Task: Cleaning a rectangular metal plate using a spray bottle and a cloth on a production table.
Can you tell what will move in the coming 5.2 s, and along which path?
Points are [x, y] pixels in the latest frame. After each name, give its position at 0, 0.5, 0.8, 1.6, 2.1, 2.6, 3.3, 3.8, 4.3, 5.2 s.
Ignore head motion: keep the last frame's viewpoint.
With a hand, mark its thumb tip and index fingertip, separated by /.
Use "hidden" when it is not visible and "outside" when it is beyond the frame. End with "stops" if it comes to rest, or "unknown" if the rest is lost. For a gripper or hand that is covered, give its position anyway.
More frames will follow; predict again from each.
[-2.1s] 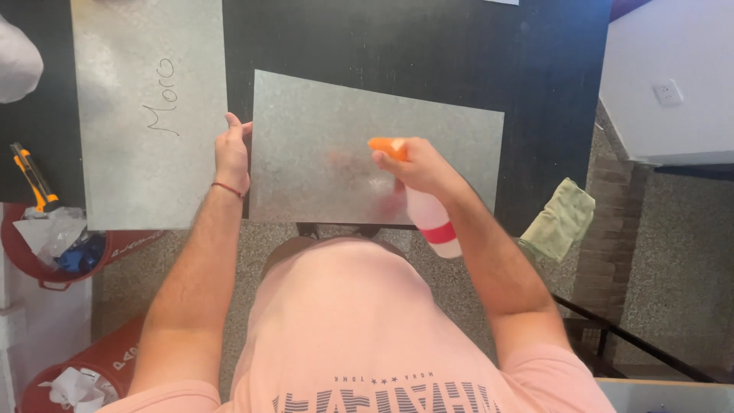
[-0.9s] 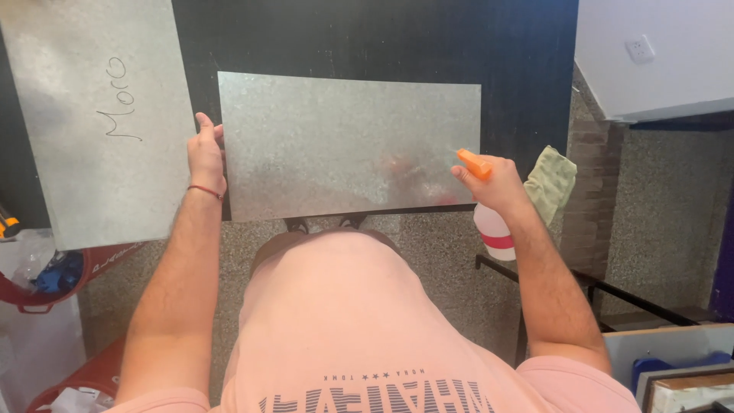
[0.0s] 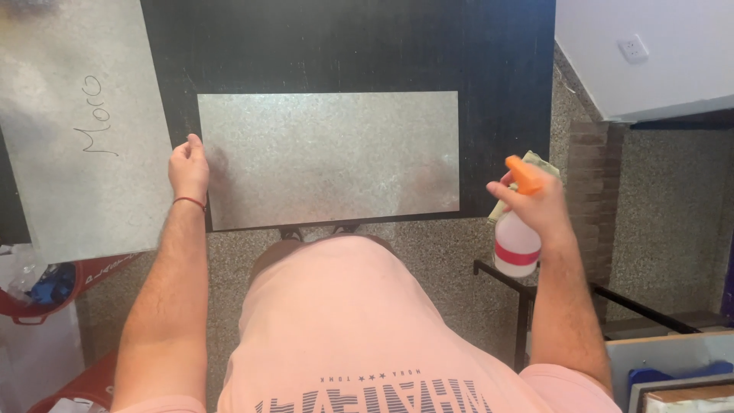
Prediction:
spray bottle with orange trigger: [521, 227] [542, 103] [551, 105] stops
green cloth: [531, 170] [531, 170] [531, 170] [312, 162] [330, 172] [395, 124] [373, 114] [446, 152] [397, 169] [222, 126]
left hand: [192, 132]/[195, 142] [237, 154]/[210, 138] [240, 172]/[216, 143] [221, 209]/[218, 148] [220, 207]/[217, 146] [222, 211]/[218, 150] [219, 213]/[217, 151] [220, 210]/[216, 151] [221, 206]/[219, 143] [223, 199]/[196, 130]
right hand: [485, 189]/[501, 182] [570, 61]/[592, 55] [551, 145]/[579, 147] [291, 181]/[290, 156] [317, 179]/[321, 170] [388, 125]/[410, 105] [348, 129]/[363, 99] [434, 166]/[441, 141] [386, 184]/[390, 159] [223, 156]/[207, 132]

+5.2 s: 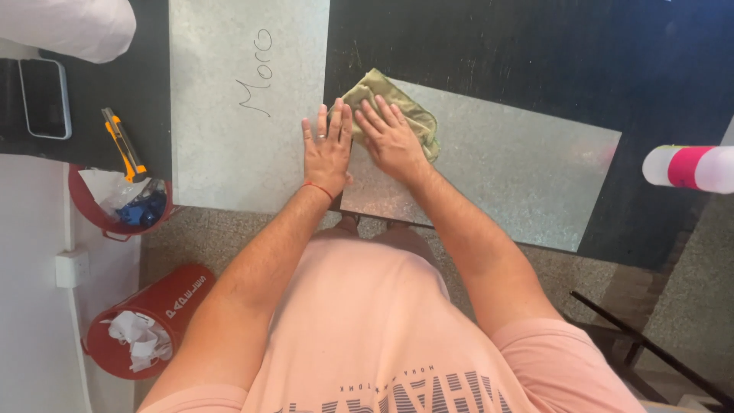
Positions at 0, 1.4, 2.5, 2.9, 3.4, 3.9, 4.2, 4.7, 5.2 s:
green cloth: [388, 115] [481, 238] [461, 141] [398, 114] [355, 193] [455, 201] [450, 203] [455, 143] [569, 185]
left hand: [345, 180]/[348, 109] [341, 200]/[374, 126] [487, 163]/[480, 121] [415, 131]/[414, 92] [371, 210]/[364, 177] [469, 225]/[467, 193] [415, 171]/[399, 139] [408, 174]/[396, 140] [408, 173]/[395, 140]
right hand: [362, 139]/[354, 112] [484, 259]/[458, 238] [480, 173]/[493, 146] [481, 173]/[496, 145] [480, 171]/[496, 144] [505, 171]/[513, 146] [423, 209]/[450, 181] [437, 144]/[451, 113] [558, 177]/[580, 156]

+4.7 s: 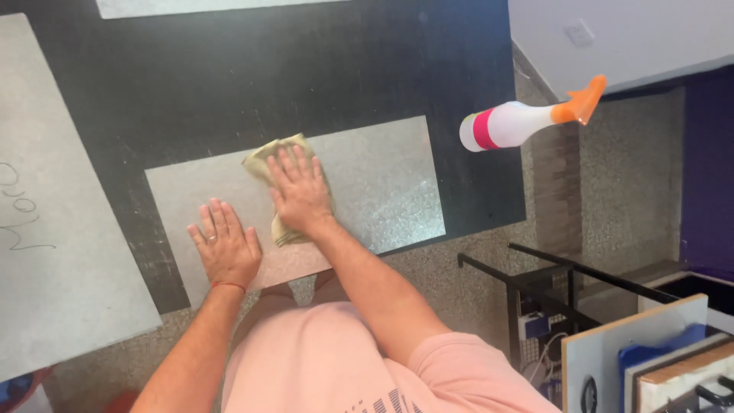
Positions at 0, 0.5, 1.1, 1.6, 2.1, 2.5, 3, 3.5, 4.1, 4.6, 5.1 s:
green cloth: [287, 184] [417, 177] [329, 247] [435, 230] [415, 192] [389, 149] [203, 180] [213, 234] [242, 281] [352, 266] [423, 239]
left hand: [254, 230]/[226, 204] [253, 230]/[224, 205] [253, 227]/[225, 202] [254, 228]/[226, 202] [255, 229]/[228, 202] [258, 230]/[231, 203] [279, 252]/[269, 250] [295, 292]/[279, 287] [230, 222]/[218, 195] [210, 270]/[216, 197] [298, 249]/[291, 225]
right hand: [270, 191]/[268, 158] [404, 174]/[414, 148] [311, 258]/[310, 231] [424, 231]/[431, 210] [396, 186]/[408, 161] [369, 147]/[377, 120] [193, 206]/[160, 184] [207, 265]/[177, 264] [237, 298]/[204, 315] [342, 282]/[323, 277] [438, 221]/[428, 209]

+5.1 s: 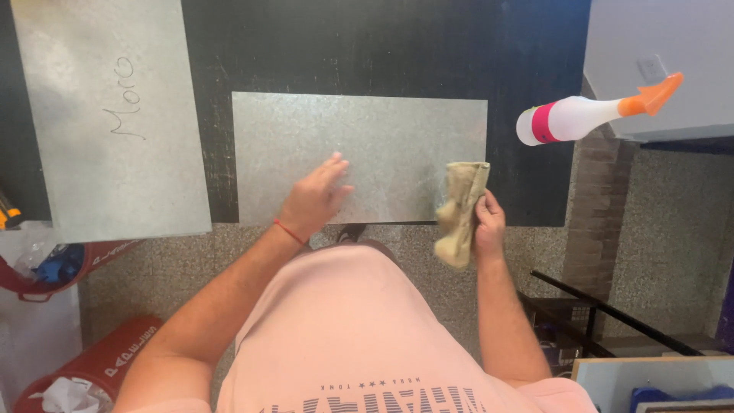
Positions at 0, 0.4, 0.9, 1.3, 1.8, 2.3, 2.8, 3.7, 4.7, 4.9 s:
rectangular metal plate: [360, 159] [360, 159] [360, 159] [360, 159] [360, 159] [361, 158] [372, 176] [383, 156] [306, 122] [303, 74]
green cloth: [461, 212] [327, 163] [328, 156] [304, 126] [246, 211] [199, 200] [286, 212] [251, 130] outside outside
left hand: [348, 187]/[347, 164] [373, 190]/[344, 144] [365, 172]/[372, 141] [337, 125]/[330, 93] [274, 198]/[256, 175] [209, 204]/[211, 186] [279, 210]/[284, 188] [263, 129]/[253, 134] [24, 119]/outside outside
right hand: [480, 196]/[472, 184] [415, 165]/[392, 155] [380, 161]/[386, 134] [379, 165]/[387, 136] [377, 163]/[386, 134] [372, 221]/[361, 197] [387, 223]/[377, 214] [407, 159]/[408, 159] [378, 137]/[396, 150] [448, 147]/[479, 161]

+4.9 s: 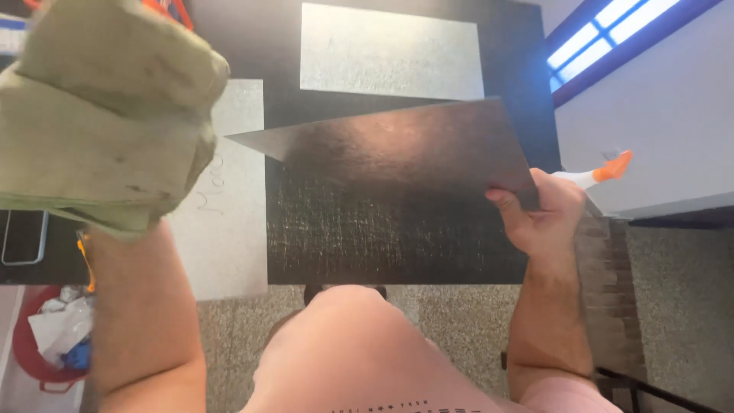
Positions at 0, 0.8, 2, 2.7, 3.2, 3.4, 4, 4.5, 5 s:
rectangular metal plate: [396, 149] [388, 163] [412, 167] [415, 173] [435, 201] [450, 201] [541, 238] [547, 214] [538, 217]
green cloth: [109, 120] [529, 187] [226, 113] [220, 151] [350, 145] [365, 179] [465, 223] [413, 217] [321, 191]
left hand: [260, 135]/[238, 76] [588, 171]/[551, 160] [184, 113]/[209, 94] [189, 80]/[214, 83] [302, 109]/[312, 111] [327, 131]/[331, 136] [448, 168]/[432, 148] [412, 204]/[395, 179] [322, 179]/[315, 179]
right hand: [487, 189]/[506, 200] [470, 199]/[463, 212] [494, 177]/[492, 164] [496, 175]/[500, 164] [467, 180]/[518, 134] [387, 139]/[433, 140] [517, 182]/[553, 175] [656, 209]/[668, 173] unknown

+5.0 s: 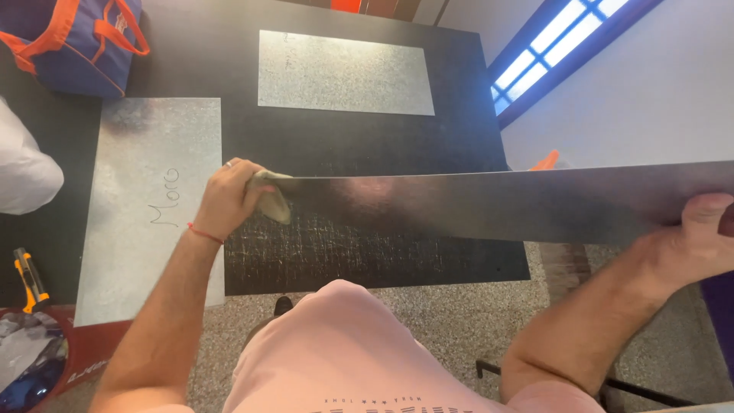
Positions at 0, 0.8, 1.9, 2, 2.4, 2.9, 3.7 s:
rectangular metal plate: [470, 206] [394, 224] [376, 200] [371, 190] [358, 122] [345, 64] [341, 69]
green cloth: [268, 193] [268, 215] [231, 241] stops
left hand: [270, 181]/[263, 183] [278, 204]/[270, 201] [268, 212]/[259, 215] [265, 206]/[257, 207] [281, 140]/[251, 133] [292, 90]/[258, 79] [295, 165]/[277, 151]

